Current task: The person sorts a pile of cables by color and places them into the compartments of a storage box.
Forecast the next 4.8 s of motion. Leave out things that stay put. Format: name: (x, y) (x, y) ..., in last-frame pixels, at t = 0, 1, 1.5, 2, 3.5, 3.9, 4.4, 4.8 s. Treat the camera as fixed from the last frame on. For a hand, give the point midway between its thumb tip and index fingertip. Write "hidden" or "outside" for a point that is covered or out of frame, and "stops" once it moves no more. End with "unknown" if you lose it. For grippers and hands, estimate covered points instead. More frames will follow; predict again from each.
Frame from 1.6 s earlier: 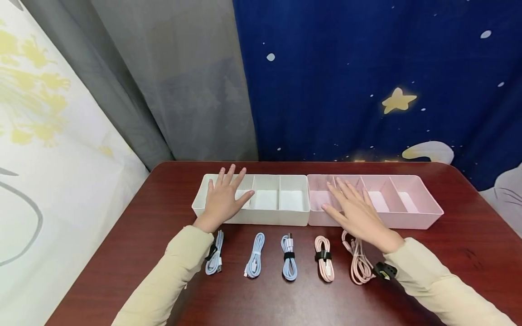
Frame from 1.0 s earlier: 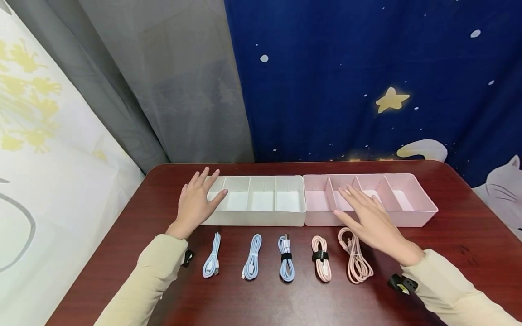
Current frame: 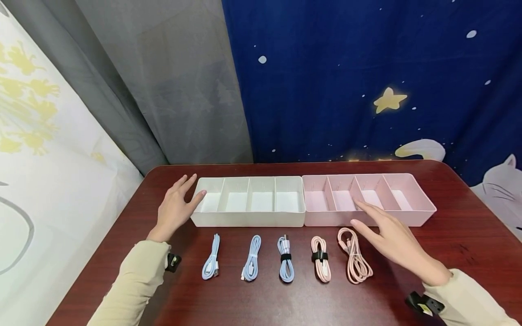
left hand: (194, 184) (187, 187) (187, 190) (188, 193) stops
right hand: (349, 211) (357, 225) (357, 232) (355, 238) (352, 245) stops

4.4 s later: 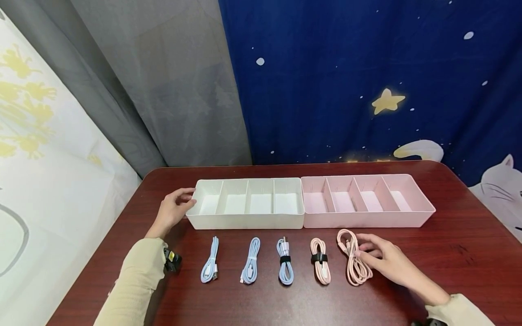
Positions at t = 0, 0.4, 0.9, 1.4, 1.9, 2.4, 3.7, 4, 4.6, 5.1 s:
right hand: (352, 245) (350, 244) (347, 245) (347, 246) (349, 246) (349, 245) (349, 244) (350, 242) (352, 235) (347, 228)

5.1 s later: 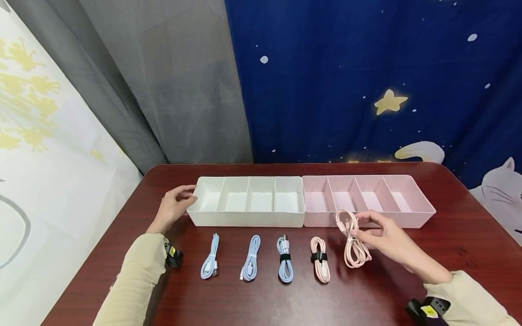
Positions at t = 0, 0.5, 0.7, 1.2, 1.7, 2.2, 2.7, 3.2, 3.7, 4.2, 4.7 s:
right hand: (348, 227) (350, 222) (349, 219) (350, 210) (349, 201) (344, 190) (344, 183) (342, 179) (338, 179) (340, 180) (338, 184)

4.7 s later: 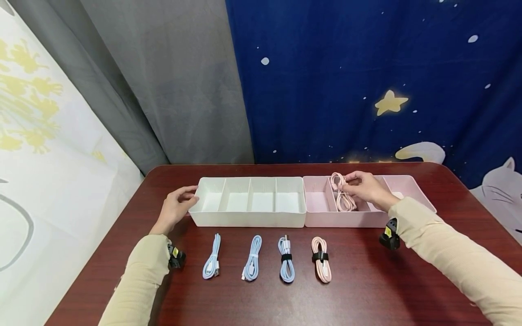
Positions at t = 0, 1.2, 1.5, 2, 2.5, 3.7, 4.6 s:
right hand: (338, 185) (335, 190) (334, 190) (335, 189) (341, 185) (336, 203) (328, 248)

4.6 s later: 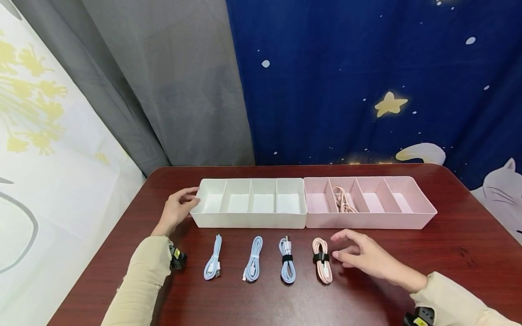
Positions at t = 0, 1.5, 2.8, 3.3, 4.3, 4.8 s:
right hand: (328, 248) (317, 250) (319, 254) (318, 252) (318, 241) (318, 231)

